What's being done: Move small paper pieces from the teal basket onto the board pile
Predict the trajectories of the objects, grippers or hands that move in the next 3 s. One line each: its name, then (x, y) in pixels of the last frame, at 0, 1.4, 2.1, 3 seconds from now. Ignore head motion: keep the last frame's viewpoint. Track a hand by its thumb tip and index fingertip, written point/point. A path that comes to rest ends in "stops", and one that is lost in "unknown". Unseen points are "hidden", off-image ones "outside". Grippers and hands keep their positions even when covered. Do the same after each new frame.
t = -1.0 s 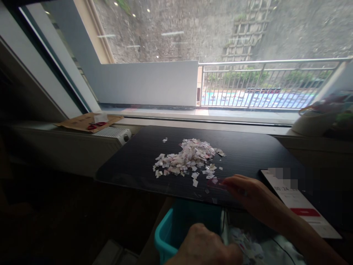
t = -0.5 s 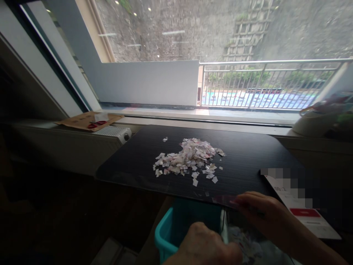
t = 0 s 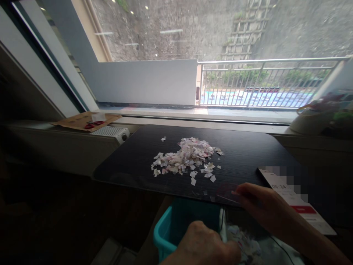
teal plastic basket: (186, 223) (183, 222) (178, 224) (172, 224)
clear pink plastic protractor: (229, 194) (215, 193) (226, 177) (230, 179)
left hand: outside/(221, 257) (220, 261)/(218, 257) (215, 264)/(207, 260) (210, 264)/(199, 261)
right hand: (239, 198)/(235, 200) (221, 192)/(222, 198) (235, 181)/(233, 184) (236, 182)/(235, 185)

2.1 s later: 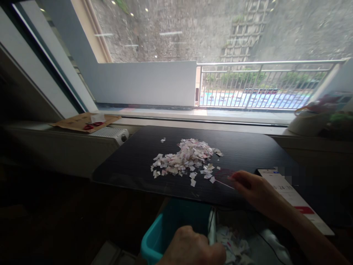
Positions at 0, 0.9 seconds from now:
left hand: outside/(208, 263) outside/(199, 264)

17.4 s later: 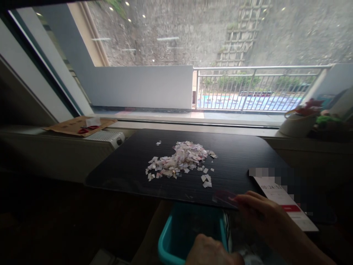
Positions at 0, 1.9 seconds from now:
teal plastic basket: (192, 230) (130, 232)
clear pink plastic protractor: (226, 199) (170, 190)
left hand: outside outside/(157, 264)
right hand: (239, 203)/(234, 205) (178, 189)/(174, 193)

